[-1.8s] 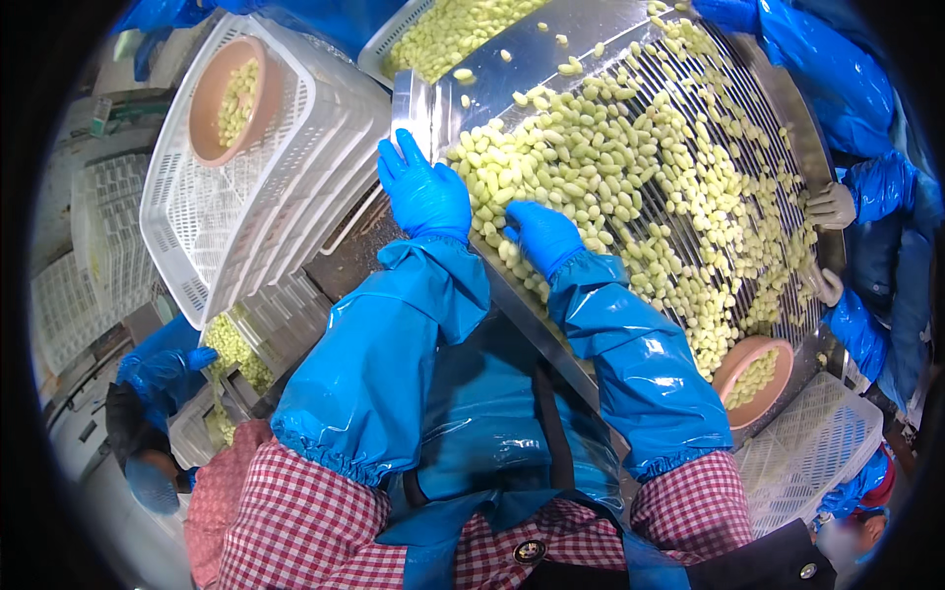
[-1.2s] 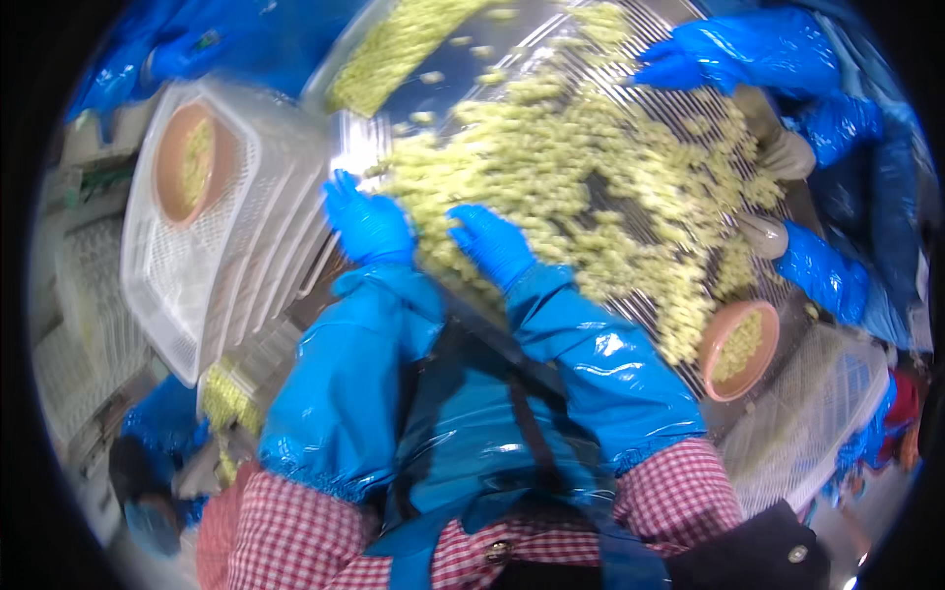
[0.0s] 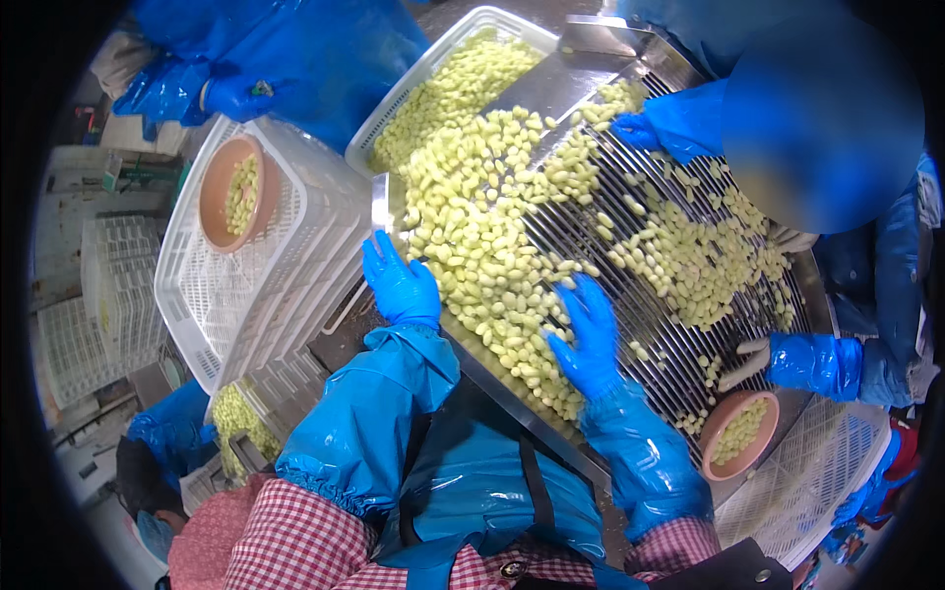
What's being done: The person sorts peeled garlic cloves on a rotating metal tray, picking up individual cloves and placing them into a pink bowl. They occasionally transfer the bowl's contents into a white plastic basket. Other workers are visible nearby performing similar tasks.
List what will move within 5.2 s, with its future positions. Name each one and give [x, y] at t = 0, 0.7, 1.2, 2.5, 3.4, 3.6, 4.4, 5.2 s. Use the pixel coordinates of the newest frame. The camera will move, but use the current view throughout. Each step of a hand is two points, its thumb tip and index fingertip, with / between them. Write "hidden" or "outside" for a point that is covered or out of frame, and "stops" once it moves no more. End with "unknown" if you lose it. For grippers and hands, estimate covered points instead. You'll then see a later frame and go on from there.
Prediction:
pink plastic bowl: [738, 435] [738, 435] [738, 435] [722, 436] [586, 331] [539, 305] [504, 271] [324, 383]
small batch of peeled garlic cloves: [495, 243] [442, 173] [448, 129] [682, 228] [616, 186] [600, 114] [567, 185] [381, 124]
left hand: [414, 261]/[378, 233] [419, 264]/[383, 237] [416, 262]/[384, 237] [672, 477]/[654, 418] [457, 404]/[457, 367] [433, 395]/[429, 364] [419, 395]/[416, 372] [353, 465]/[344, 437]
right hand: [551, 339]/[562, 296] [441, 242]/[444, 215] [450, 191]/[471, 155] [694, 462]/[689, 457] [691, 241]/[707, 228] [573, 148]/[598, 125] [602, 100]/[611, 79] [493, 342]/[483, 311]

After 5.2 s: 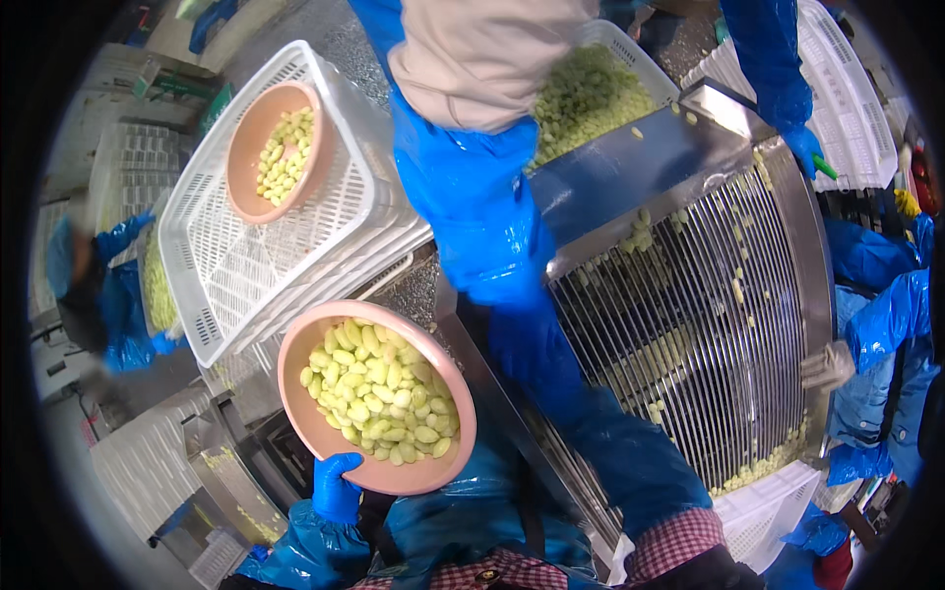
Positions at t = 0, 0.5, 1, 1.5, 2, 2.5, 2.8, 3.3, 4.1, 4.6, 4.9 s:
pink plastic bowl: [376, 397] [397, 385] [365, 255] [285, 119] [232, 123] [329, 273] [458, 237] [571, 261] [577, 274] [572, 271] [575, 246]
left hand: [355, 459]/[345, 422] [378, 457]/[377, 425] [239, 256]/[253, 242] [285, 208]/[292, 201] [293, 223]/[300, 218] [261, 290]/[292, 256] [378, 247]/[403, 239] [533, 254]/[537, 245] [527, 282]/[526, 265] [523, 265]/[509, 239] [528, 244]/[526, 219]
right hand: [520, 363]/[521, 330] [544, 367]/[558, 328] [417, 361]/[422, 336] [302, 162]/[330, 118] [262, 146]/[270, 87] [372, 341]/[383, 321] [471, 432]/[508, 376] outside [661, 513]/[669, 499] [623, 506]/[631, 491] [623, 493]/[633, 482]

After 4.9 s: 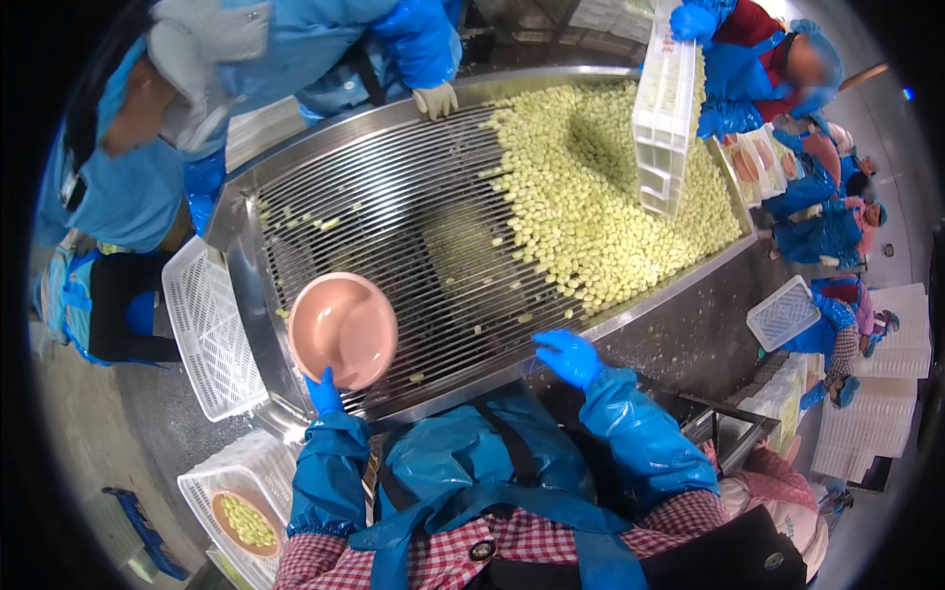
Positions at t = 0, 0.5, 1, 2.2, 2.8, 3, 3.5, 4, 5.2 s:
pink plastic bowl: [343, 330] [350, 337] [396, 313] [434, 297] [435, 296] [436, 295] stops
large heap of peeled garlic cloves: [605, 192] [605, 192] [605, 192] [605, 192] [605, 192] [605, 192] [589, 195] [580, 200] [580, 200]
left hand: [327, 368]/[315, 361] [341, 371]/[328, 369] [389, 347]/[371, 348] [426, 335]/[405, 340] [434, 335]/[412, 340] [437, 335]/[415, 341] [437, 335]/[415, 339] [437, 340]/[412, 344] [437, 338]/[400, 340]
right hand: [539, 352]/[537, 337] [538, 240]/[536, 235] [537, 238]/[536, 231] [549, 188]/[543, 183] [545, 190]/[539, 184] [535, 198]/[528, 193] [548, 247]/[532, 230] [535, 203]/[525, 196] [541, 233]/[532, 225]

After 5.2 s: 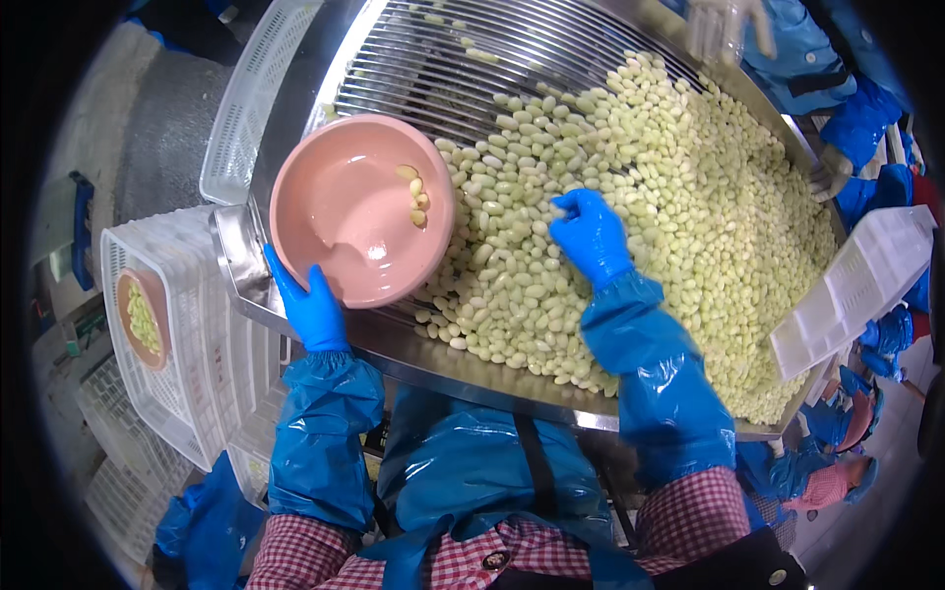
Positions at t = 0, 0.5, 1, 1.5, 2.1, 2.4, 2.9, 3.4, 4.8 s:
pink plastic bowl: [362, 211] [362, 212] [367, 212] [364, 212] [299, 207] [279, 215] [301, 220] [282, 223] [348, 233]
large heap of peeled garlic cloves: [635, 236] [635, 236] [635, 236] [635, 236] [598, 228] [619, 241] [639, 240] stops
left hand: [313, 268]/[267, 246] [314, 272]/[269, 249] [317, 272]/[270, 249] [317, 273]/[265, 251] [260, 278]/[238, 260] [248, 293]/[225, 274] [263, 292]/[236, 270] [248, 297]/[223, 275] [305, 295]/[288, 272]
right hand: [547, 227]/[545, 207] [512, 151]/[512, 144] [491, 187]/[483, 168] [503, 132]/[502, 124] [526, 196]/[525, 155] [451, 305]/[444, 255] [459, 233]/[449, 209] [433, 244]/[427, 228] [572, 314]/[580, 272]

